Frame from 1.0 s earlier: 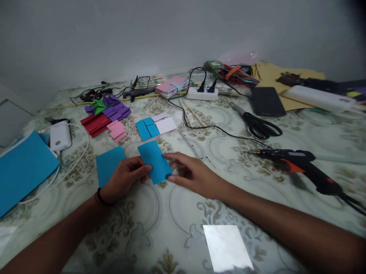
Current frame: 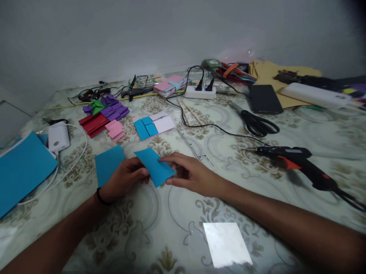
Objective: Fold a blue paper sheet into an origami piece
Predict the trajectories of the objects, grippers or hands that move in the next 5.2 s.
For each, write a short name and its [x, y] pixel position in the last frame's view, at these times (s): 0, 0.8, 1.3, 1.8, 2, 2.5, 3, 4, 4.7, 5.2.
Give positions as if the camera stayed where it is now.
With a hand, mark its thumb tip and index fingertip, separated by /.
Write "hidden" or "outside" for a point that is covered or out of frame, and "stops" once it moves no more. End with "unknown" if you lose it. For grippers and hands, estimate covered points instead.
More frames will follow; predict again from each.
blue paper sheet: [155, 167] [156, 166] [164, 165] [161, 165] [161, 164] [159, 160] [157, 164] [158, 158] [160, 161] [161, 165]
left hand: [150, 170]/[149, 175] [156, 168]/[151, 177] [158, 179]/[153, 186] [153, 168]/[153, 164] [153, 167]/[153, 160] [147, 164]/[147, 157] [145, 168]/[146, 147] [150, 164]/[153, 163] [153, 165]/[150, 165] [153, 166]/[147, 174]
right hand: [165, 183]/[158, 162] [164, 183]/[158, 162] [168, 168]/[177, 177] [168, 174]/[172, 185] [168, 168]/[174, 185] [168, 174]/[171, 134] [168, 181]/[162, 170] [171, 159]/[174, 177] [171, 159]/[176, 177] [172, 157]/[177, 175]

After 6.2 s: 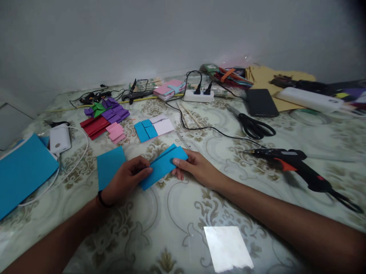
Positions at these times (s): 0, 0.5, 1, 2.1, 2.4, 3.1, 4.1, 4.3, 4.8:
blue paper sheet: [161, 166] [162, 168] [162, 169] [161, 176] [161, 177] [161, 178] [161, 182] stops
left hand: [153, 169]/[147, 172] [155, 170]/[148, 173] [156, 171]/[156, 165] [156, 174]/[156, 170] [157, 175]/[157, 171] [157, 176]/[157, 171] [157, 177]/[156, 178] stops
right hand: [170, 161]/[173, 165] [169, 164]/[174, 171] [169, 166]/[174, 171] [166, 172]/[174, 176] [167, 169]/[172, 172] [166, 172]/[173, 176] stops

